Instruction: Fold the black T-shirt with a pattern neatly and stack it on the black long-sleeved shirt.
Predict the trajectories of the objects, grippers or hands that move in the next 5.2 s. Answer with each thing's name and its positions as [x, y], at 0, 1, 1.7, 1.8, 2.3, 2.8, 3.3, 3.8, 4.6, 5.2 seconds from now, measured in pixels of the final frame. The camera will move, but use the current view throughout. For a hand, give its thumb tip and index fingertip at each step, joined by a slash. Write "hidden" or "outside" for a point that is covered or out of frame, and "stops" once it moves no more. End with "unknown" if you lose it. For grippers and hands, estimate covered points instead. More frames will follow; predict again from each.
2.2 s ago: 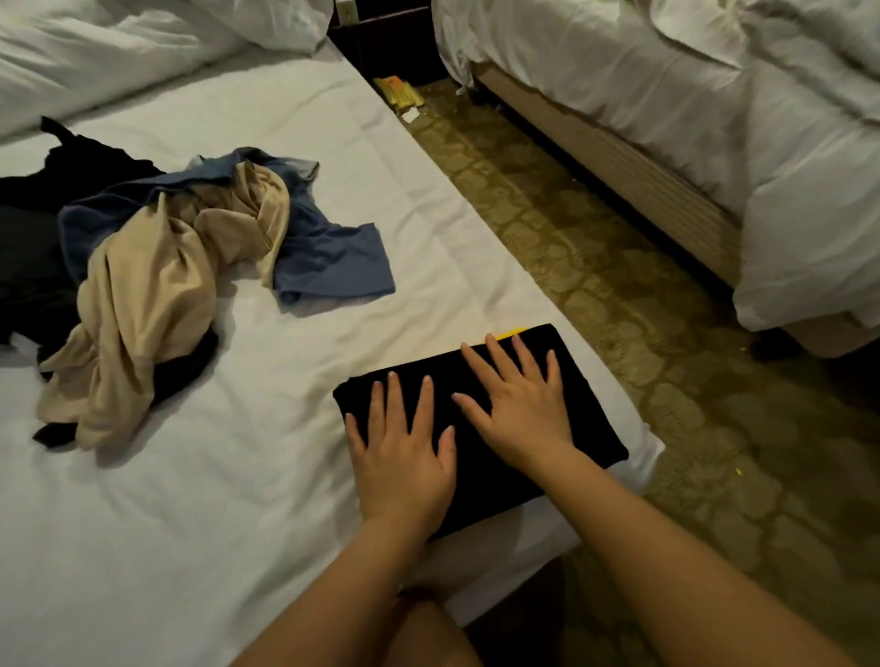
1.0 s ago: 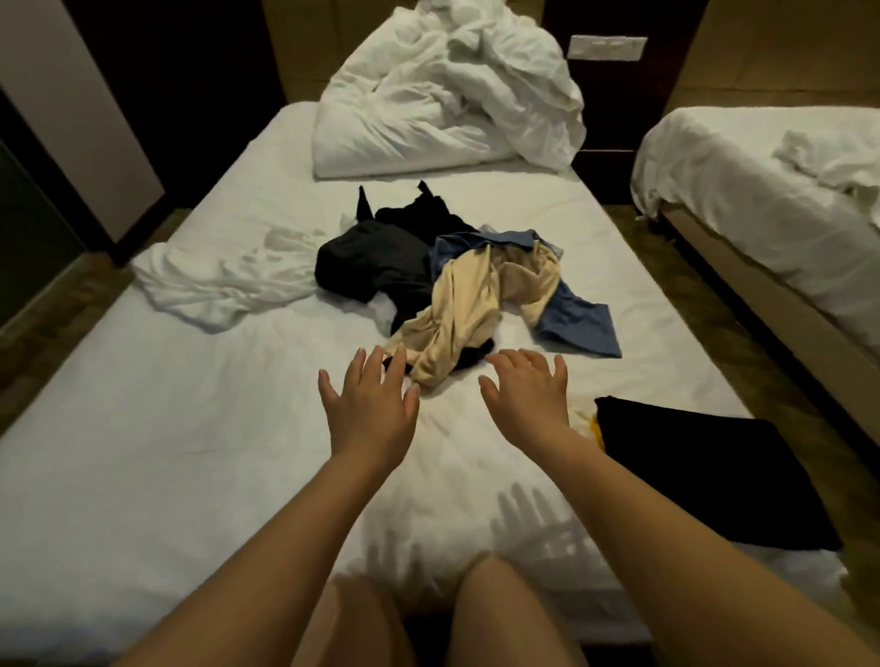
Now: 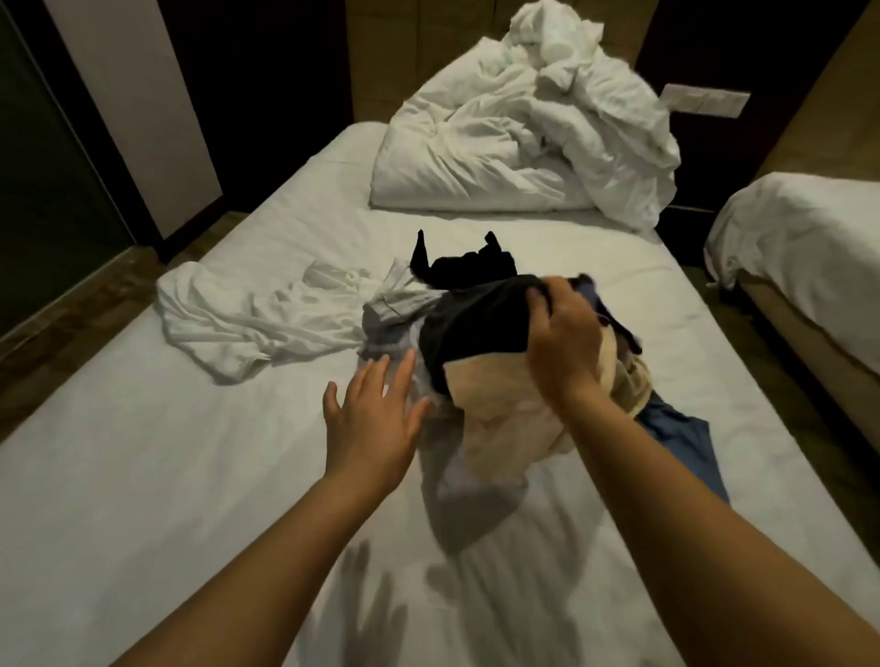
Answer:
black T-shirt with blue and white print: [484, 323] [464, 501] [466, 494] [472, 447] [473, 494] outside outside [418, 617] [383, 515] [511, 490]
left hand: [424, 391]/[405, 340] [451, 449]/[431, 437] [343, 389]/[290, 451] [329, 321]/[280, 398] unknown
right hand: [535, 283]/[528, 287] [518, 285]/[510, 302] [541, 391]/[565, 483] [571, 275]/[630, 401] unknown

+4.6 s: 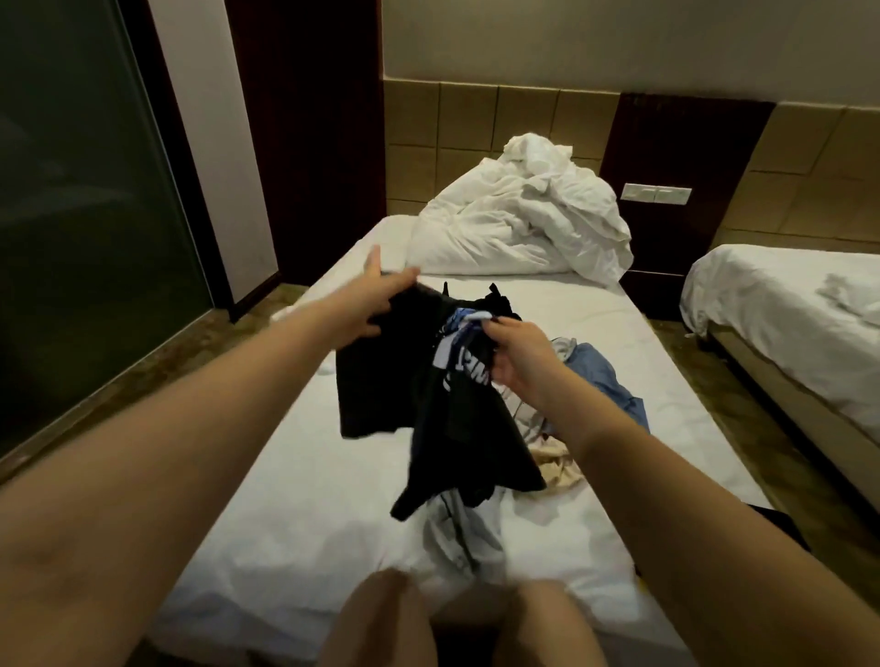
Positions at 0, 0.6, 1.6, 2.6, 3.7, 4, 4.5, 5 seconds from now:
black T-shirt with blue and white print: [440, 392] [498, 372] [492, 395] [443, 400] [452, 439] [465, 437] [486, 464] [479, 495]
left hand: [426, 267]/[385, 246] [458, 326]/[451, 345] [491, 247]/[514, 257] [418, 175]/[429, 175] [366, 313]/[395, 329] [371, 358]/[413, 362] [382, 337]/[377, 343] [385, 326]/[414, 350]
right hand: [481, 327]/[470, 328] [528, 247]/[504, 243] [492, 307]/[484, 300] [513, 338]/[534, 346] [553, 355]/[575, 363] [579, 296]/[582, 289] [582, 344]/[568, 341] [595, 424]/[544, 429]

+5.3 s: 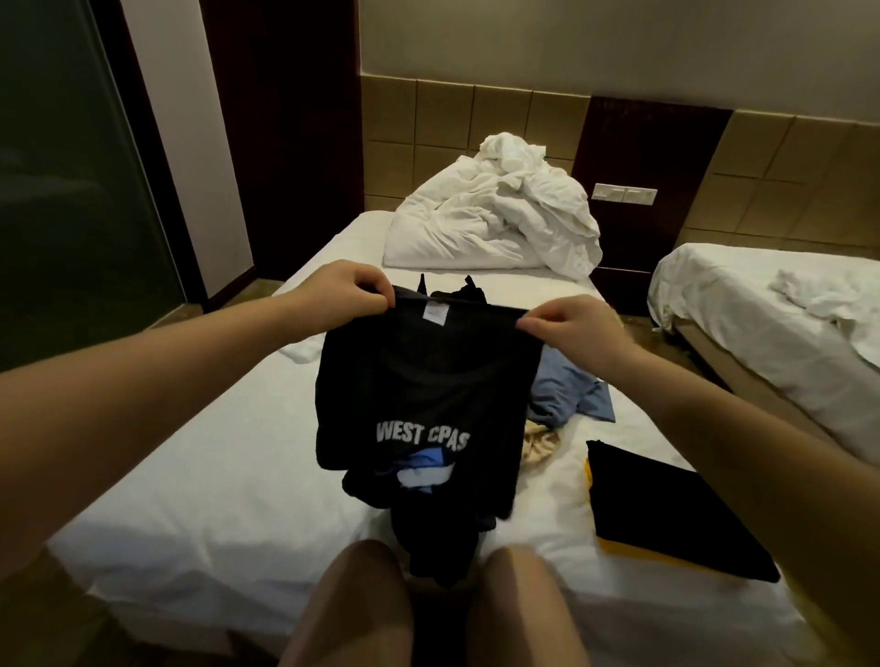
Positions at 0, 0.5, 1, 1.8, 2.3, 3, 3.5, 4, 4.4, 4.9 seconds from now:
black T-shirt with blue and white print: [429, 419] [436, 439] [439, 430] [445, 361] [498, 265] [526, 205] [512, 277] [504, 272] [474, 404] [460, 503]
left hand: [386, 300]/[397, 304] [359, 328]/[374, 325] [349, 297]/[363, 308] [360, 194]/[356, 210] [361, 59]/[366, 63] outside outside/[403, 32] [412, 43]/[402, 68] [434, 296]/[446, 297] [474, 342]/[480, 339]
right hand: [518, 318]/[516, 323] [537, 315]/[521, 319] [534, 313]/[513, 331] [588, 194]/[574, 220] [614, 41]/[602, 43] outside [705, 9]/[701, 26] [674, 57]/[660, 68] [538, 306]/[526, 301] [478, 346]/[470, 348]

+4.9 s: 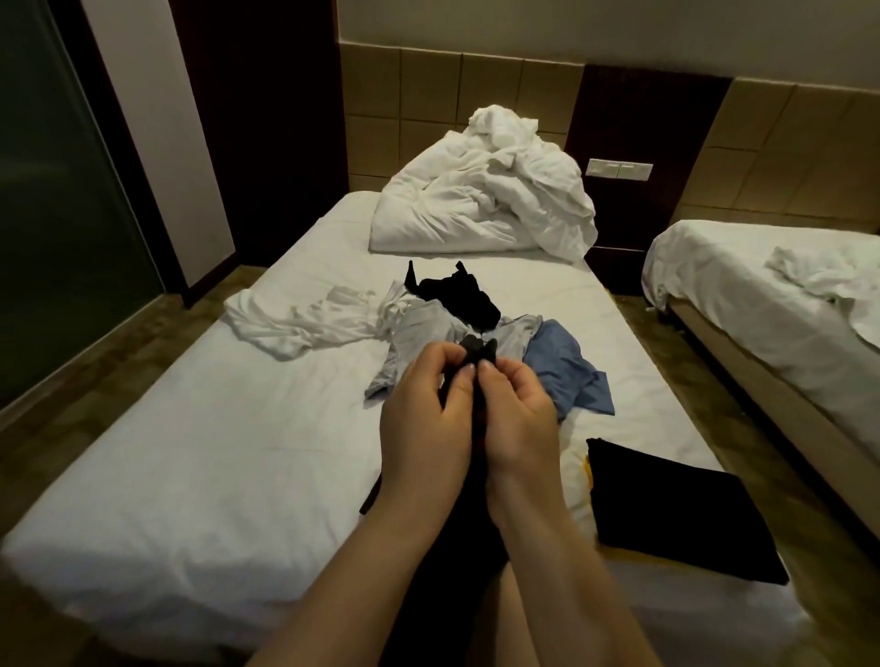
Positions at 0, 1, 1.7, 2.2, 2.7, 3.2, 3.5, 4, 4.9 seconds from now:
black T-shirt with blue and white print: [454, 550] [474, 326] [524, 285] [559, 273] [562, 277] [517, 272] [506, 282] [586, 299] [525, 267]
left hand: [466, 358]/[474, 355] [475, 143]/[485, 127] [473, 218]/[487, 230] [458, 231]/[459, 250] [406, 251]/[408, 249] [359, 153]/[379, 160] [360, 141]/[359, 171] [376, 209]/[371, 245] [302, 89]/[306, 95]
right hand: [472, 361]/[463, 363] [489, 83]/[492, 115] outside/[531, 16] outside/[619, 18] [626, 50]/[616, 47] [651, 52]/[646, 42] [643, 104]/[647, 89] [664, 100]/[650, 95] [687, 28]/[684, 20]

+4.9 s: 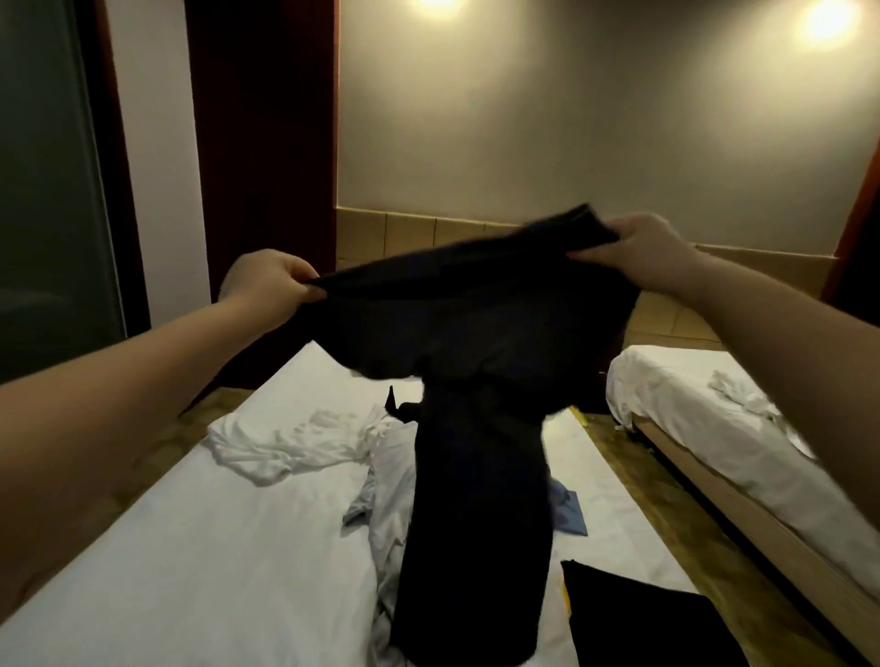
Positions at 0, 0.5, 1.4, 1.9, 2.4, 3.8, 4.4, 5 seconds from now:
black T-shirt with blue and white print: [481, 399] [450, 385] [468, 283] [442, 590] outside outside outside outside
left hand: [327, 282]/[328, 284] [273, 231]/[284, 233] [346, 240]/[357, 236] [260, 577]/[279, 574] outside outside outside outside
right hand: [565, 260]/[563, 255] [577, 219]/[580, 205] [521, 199]/[526, 193] [540, 573]/[541, 586] outside outside outside outside

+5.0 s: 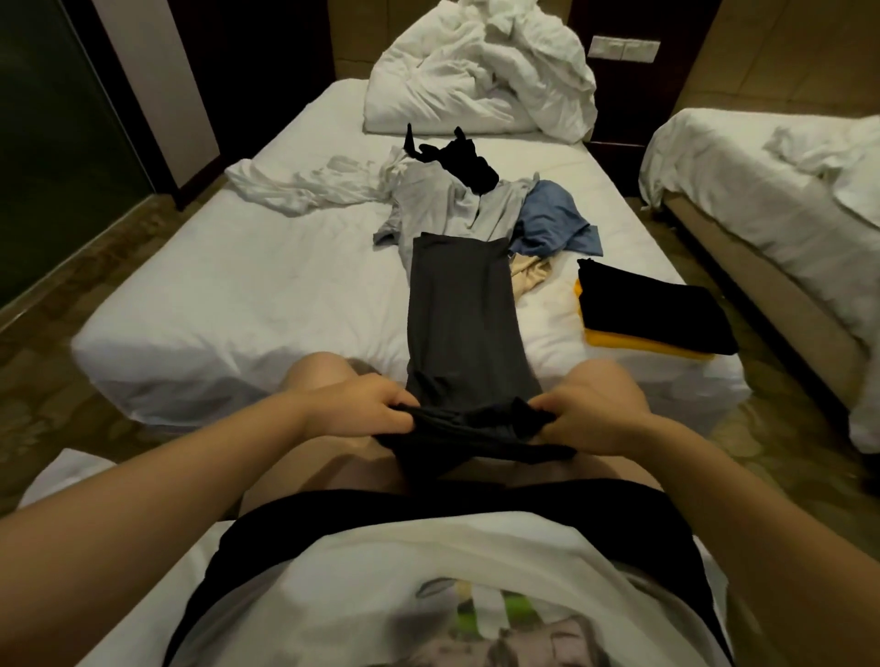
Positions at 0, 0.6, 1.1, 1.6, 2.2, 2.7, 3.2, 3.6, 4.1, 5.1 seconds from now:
black T-shirt with blue and white print: [467, 351] [466, 276] [459, 306] [459, 308] [460, 292] [465, 290] [458, 320] [463, 296] [458, 316] [455, 306]
left hand: [411, 416]/[418, 425] [429, 261]/[438, 276] [421, 256]/[415, 267] [421, 259]/[409, 260] [417, 331]/[405, 313] [417, 332]/[421, 321] [403, 389]/[411, 360] [412, 285]/[414, 286] [419, 276]/[412, 288] [414, 289]/[389, 275]
right hand: [529, 426]/[512, 424] [509, 277]/[505, 273] [489, 261]/[507, 257] [493, 253]/[515, 246] [498, 346]/[512, 325] [526, 332]/[519, 328] [513, 366]/[511, 357] [511, 295]/[512, 294] [501, 286]/[512, 296] [493, 279]/[499, 275]

